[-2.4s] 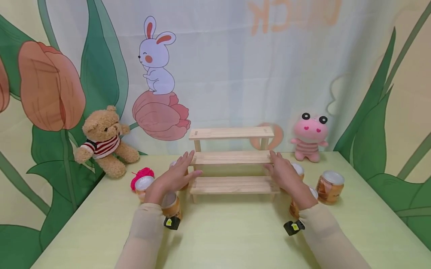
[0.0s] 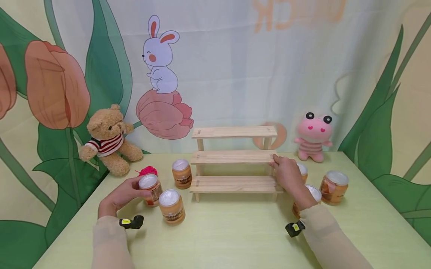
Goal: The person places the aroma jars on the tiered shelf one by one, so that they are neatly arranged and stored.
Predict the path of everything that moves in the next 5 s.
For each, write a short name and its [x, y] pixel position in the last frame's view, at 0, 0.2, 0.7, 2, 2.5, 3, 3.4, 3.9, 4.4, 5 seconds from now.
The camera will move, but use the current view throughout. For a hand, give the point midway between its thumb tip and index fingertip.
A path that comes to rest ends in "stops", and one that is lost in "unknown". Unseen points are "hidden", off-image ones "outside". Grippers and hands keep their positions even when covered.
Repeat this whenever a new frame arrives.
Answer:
orange aroma jar with white lid: [151, 190] [151, 190] [152, 189] [188, 132] [203, 121] [217, 119] stops
left hand: [158, 182] [157, 181] [159, 180] [194, 125] [208, 114] [221, 112] [221, 113] [220, 113] [211, 107] [194, 117]

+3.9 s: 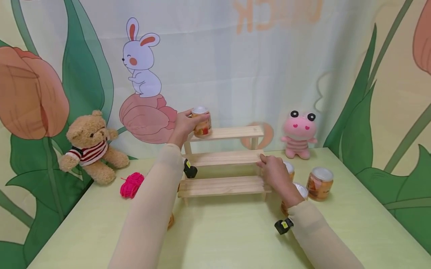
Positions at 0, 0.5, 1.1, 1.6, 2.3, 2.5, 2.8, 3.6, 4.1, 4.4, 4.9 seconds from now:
orange aroma jar with white lid: [166, 181] [166, 181] [166, 181] [166, 181] [166, 181] [166, 181] [165, 180] [165, 180] [161, 180] [156, 169] [160, 160]
left hand: [206, 114] [196, 109] [179, 120] [164, 142] [169, 161] [171, 163] [173, 165] [174, 167] [169, 166] [164, 158] [170, 149]

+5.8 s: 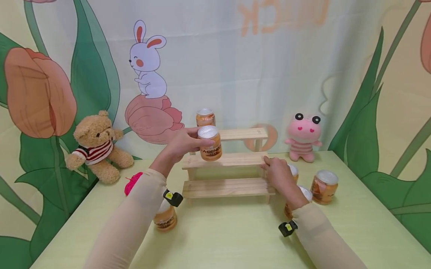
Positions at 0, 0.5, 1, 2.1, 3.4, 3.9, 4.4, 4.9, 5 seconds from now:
orange aroma jar with white lid: [210, 143] [232, 131] [237, 127] [241, 121] stops
left hand: [213, 136] [234, 125] [239, 121] [241, 113] [234, 118] [216, 122] [183, 148] [172, 177] [172, 181]

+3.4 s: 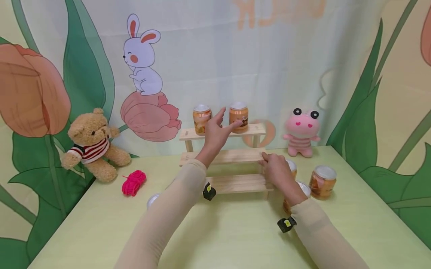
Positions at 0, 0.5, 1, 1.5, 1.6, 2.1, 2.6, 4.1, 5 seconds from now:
orange aroma jar with white lid: [154, 202] [154, 202] [154, 202] [154, 202] [154, 202] [154, 202] [160, 211] [177, 157] [200, 147]
left hand: [231, 115] [212, 119] [179, 146] [169, 175] [169, 179] [169, 195] [166, 201] [181, 149] [204, 137]

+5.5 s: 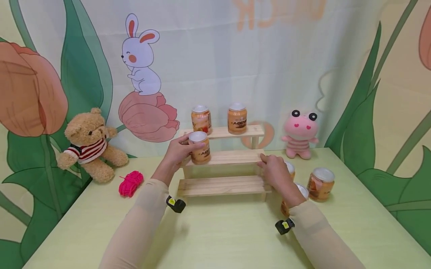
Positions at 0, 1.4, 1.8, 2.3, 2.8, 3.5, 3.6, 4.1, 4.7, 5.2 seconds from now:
left hand: [203, 138] [187, 139] [179, 146] [185, 153] [188, 157] stops

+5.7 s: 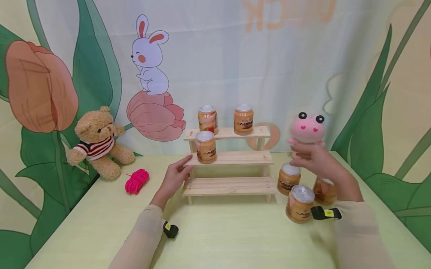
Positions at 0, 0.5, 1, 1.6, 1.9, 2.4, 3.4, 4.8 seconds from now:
orange aroma jar with white lid: [325, 191] [325, 191] [326, 187] [327, 187] [327, 184] [328, 164] [259, 154] [241, 146]
right hand: [283, 152] [318, 170] [319, 175] [319, 177] [318, 172] [317, 153] [252, 145] [237, 136]

